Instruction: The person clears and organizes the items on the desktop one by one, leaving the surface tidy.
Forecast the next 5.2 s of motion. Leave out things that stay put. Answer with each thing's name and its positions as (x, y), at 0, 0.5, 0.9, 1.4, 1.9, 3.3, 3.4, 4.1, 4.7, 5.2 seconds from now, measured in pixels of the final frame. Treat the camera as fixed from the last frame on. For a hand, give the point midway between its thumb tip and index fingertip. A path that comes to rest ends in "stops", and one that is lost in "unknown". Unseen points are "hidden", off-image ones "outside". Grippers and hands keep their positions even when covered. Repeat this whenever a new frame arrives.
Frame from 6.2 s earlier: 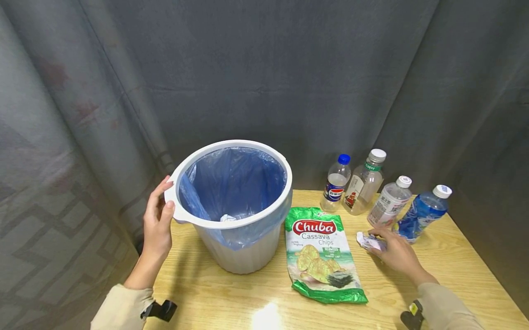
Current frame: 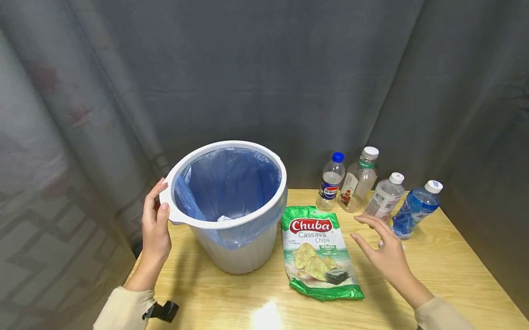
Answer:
large crumpled paper ball: (384, 245) (384, 245) (384, 245) (390, 244) (390, 243) (380, 231) (377, 229) (347, 213) (325, 198) (312, 182)
right hand: (360, 230) (387, 240) (393, 241) (399, 243) (398, 244) (388, 235) (385, 233) (353, 218) (333, 202) (319, 184)

